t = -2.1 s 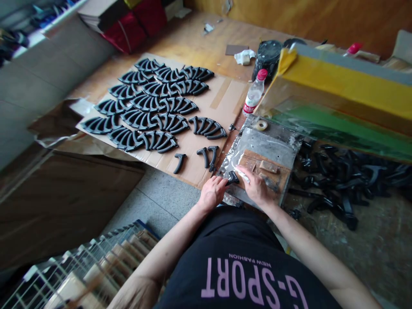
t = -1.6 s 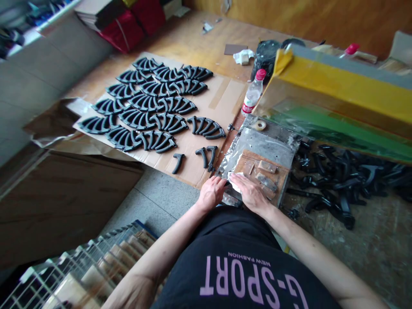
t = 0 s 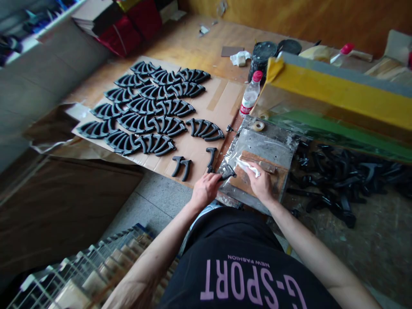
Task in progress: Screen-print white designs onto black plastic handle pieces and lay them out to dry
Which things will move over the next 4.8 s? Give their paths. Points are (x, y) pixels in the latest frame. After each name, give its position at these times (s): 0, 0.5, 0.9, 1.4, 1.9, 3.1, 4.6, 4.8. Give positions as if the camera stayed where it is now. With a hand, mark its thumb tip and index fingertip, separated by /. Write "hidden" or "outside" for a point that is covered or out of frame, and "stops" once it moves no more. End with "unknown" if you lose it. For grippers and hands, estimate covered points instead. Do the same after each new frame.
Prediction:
white wiping cloth: (249, 167) (237, 184) (237, 184) (250, 183) (250, 179) (240, 173) (254, 171) (251, 173)
black plastic handle: (227, 173) (228, 182) (228, 183) (206, 165) (195, 159) (196, 165) stops
black plastic handle: (212, 157) (212, 157) (212, 157) (212, 157) (212, 157) (233, 185) (190, 165) (164, 164)
left hand: (220, 181)/(220, 176) (225, 188)/(225, 187) (225, 188)/(225, 187) (205, 173)/(203, 169) (212, 163)/(207, 164) (227, 190)/(228, 186) (190, 172)/(189, 168) (167, 171)/(166, 170)
right hand: (247, 170)/(244, 164) (242, 188)/(229, 179) (242, 188)/(229, 180) (250, 177)/(245, 174) (249, 177)/(250, 173) (236, 175)/(240, 175) (248, 171)/(253, 172) (246, 173)/(250, 175)

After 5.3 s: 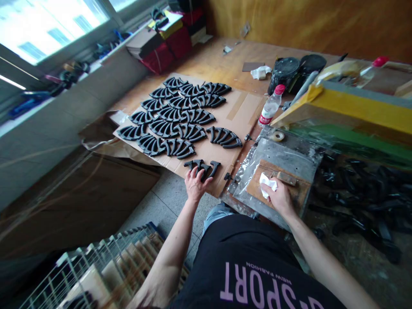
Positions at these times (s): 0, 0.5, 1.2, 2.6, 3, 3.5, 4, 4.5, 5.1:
white wiping cloth: (267, 185) (261, 186) (266, 208) (268, 185) (270, 177) (253, 192) (257, 201) (283, 215) (278, 186)
black plastic handle: (235, 142) (235, 142) (235, 142) (223, 169) (248, 186) (243, 190) (249, 188) (282, 186) hidden
black plastic handle: (229, 139) (229, 139) (229, 139) (218, 162) (220, 163) stops
black plastic handle: (223, 137) (223, 137) (223, 137) (212, 157) (216, 161) stops
black plastic handle: (218, 136) (218, 136) (218, 136) (205, 156) (207, 159) stops
black plastic handle: (212, 134) (212, 134) (212, 134) (198, 156) stops
left hand: (210, 178)/(203, 170) (209, 174)/(202, 170) (348, 199)/(352, 178) (220, 173)/(221, 169) (242, 192)/(242, 187) (245, 195)/(245, 192) (245, 195)/(245, 192) (277, 195)/(278, 187) (220, 168)/(219, 164)
right hand: (261, 184)/(265, 186) (258, 186)/(260, 189) (259, 205)/(261, 202) (266, 186)/(268, 186) (271, 181)/(270, 178) (260, 201)/(250, 188) (267, 208)/(254, 196) (286, 207)/(274, 201) (276, 184)/(276, 181)

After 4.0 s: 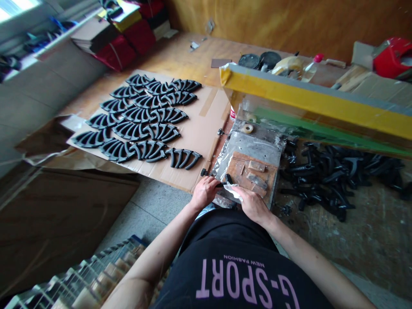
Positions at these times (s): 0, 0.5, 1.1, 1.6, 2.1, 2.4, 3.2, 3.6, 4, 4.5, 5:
white wiping cloth: (232, 191) (249, 199) (248, 174) (226, 177) (227, 179) (237, 190) (250, 184) (244, 173) (237, 171) (228, 186) (234, 195)
black plastic handle: (225, 180) (252, 173) hidden hidden hidden hidden hidden hidden hidden hidden hidden
black plastic handle: (194, 160) (194, 160) (197, 158) (218, 182) (219, 182) (225, 181) hidden hidden hidden hidden hidden
black plastic handle: (187, 159) (187, 159) (187, 159) (187, 159) (187, 159) (187, 159) (187, 154) (215, 155) stops
black plastic handle: (180, 158) (180, 158) (180, 158) (180, 158) (180, 158) (180, 158) (180, 153) (201, 165) (215, 178) (219, 186) (223, 182)
left hand: (222, 188)/(222, 184) (247, 182)/(248, 174) (197, 165)/(195, 162) (220, 188)/(222, 184) (221, 188)/(222, 184) (221, 188)/(222, 183) (196, 159)/(194, 155) (200, 171)/(199, 168) (211, 184)/(212, 180) (219, 190)/(220, 187) (219, 190)/(220, 187)
right hand: (241, 196)/(229, 186) (250, 190)/(242, 187) (245, 172)/(247, 169) (233, 183)/(222, 173) (234, 186)/(224, 176) (242, 192)/(230, 186) (248, 179)/(244, 176) (243, 171)/(241, 167) (237, 174)/(232, 165) (235, 192)/(224, 180) (243, 198)/(228, 188)

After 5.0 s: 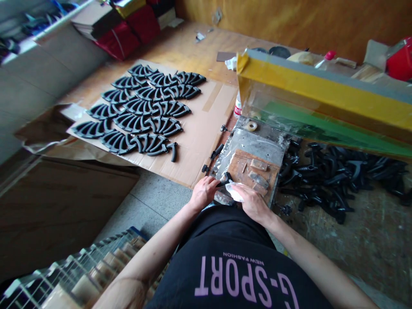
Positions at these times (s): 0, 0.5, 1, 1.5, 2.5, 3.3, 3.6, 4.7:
white wiping cloth: (234, 192) (235, 182) (240, 195) (244, 189) (234, 176) (245, 189) (246, 183) (307, 188)
black plastic handle: (218, 151) (218, 151) (218, 150) (218, 159) (225, 181) (230, 180) (231, 180) hidden
black plastic handle: (224, 179) (223, 181) (279, 170) (279, 170) (279, 170) (279, 170) (279, 170) (287, 169)
left hand: (220, 187)/(221, 183) (222, 185)/(224, 182) (219, 155)/(216, 148) (220, 162)/(218, 158) (223, 186)/(225, 181) (224, 186)/(224, 181) (224, 186)/(224, 181) (281, 180)/(284, 176)
right hand: (243, 196)/(229, 185) (232, 176)/(231, 176) (238, 187)/(235, 186) (243, 182)/(240, 180) (241, 179)/(230, 169) (252, 192)/(239, 181) (247, 178)/(243, 173) (298, 191)/(304, 177)

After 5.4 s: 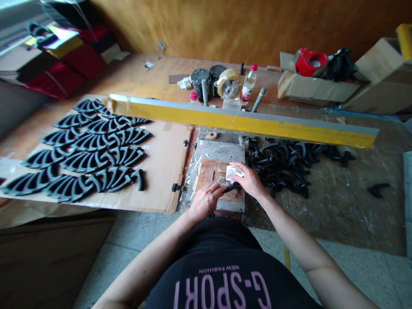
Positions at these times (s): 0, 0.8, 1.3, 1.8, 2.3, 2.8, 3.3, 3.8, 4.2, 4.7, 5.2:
white wiping cloth: (234, 173) (268, 167) (228, 172) (200, 183) (200, 194) (209, 191) (197, 174) (230, 184) (244, 194) (223, 198) (212, 195)
black plastic handle: (140, 179) (140, 179) (139, 176) (192, 192) (194, 192) (197, 190) (198, 189) (200, 186) hidden hidden hidden
left hand: (224, 194)/(228, 188) (229, 161)/(229, 148) (145, 181)/(142, 180) (194, 198)/(195, 194) (194, 198)/(195, 194) (194, 198)/(195, 193) (193, 198)/(195, 193) (199, 194)/(198, 189) (246, 168)/(251, 155) (140, 174)/(136, 170) (125, 189)/(115, 176)
right hand: (232, 177)/(229, 165) (256, 169)/(265, 156) (228, 168)/(228, 164) (209, 183)/(196, 175) (207, 193)/(197, 185) (215, 190)/(204, 186) (198, 175)/(197, 173) (225, 181)/(227, 180) (240, 189)/(239, 186) (218, 193)/(221, 191) (205, 194)/(210, 188)

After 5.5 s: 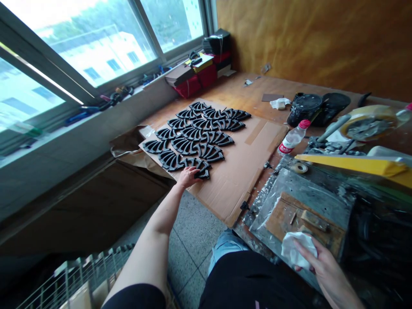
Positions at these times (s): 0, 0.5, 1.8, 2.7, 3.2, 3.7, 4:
white wiping cloth: (298, 250) (280, 234) (263, 201) (261, 202) (262, 203) (263, 206) (264, 208)
bunch of nested black handles: (198, 168) (226, 184) (230, 183) stops
bunch of nested black handles: (210, 153) (210, 153) (216, 156) stops
left hand: (200, 181)/(200, 171) (226, 202)/(228, 189) (218, 168)/(218, 159) stops
right hand: (292, 244)/(291, 235) (276, 224)/(277, 223) (260, 192)/(264, 198) (257, 194)/(260, 200) (257, 196)/(261, 201) (259, 197)/(261, 203) (260, 198)/(264, 205)

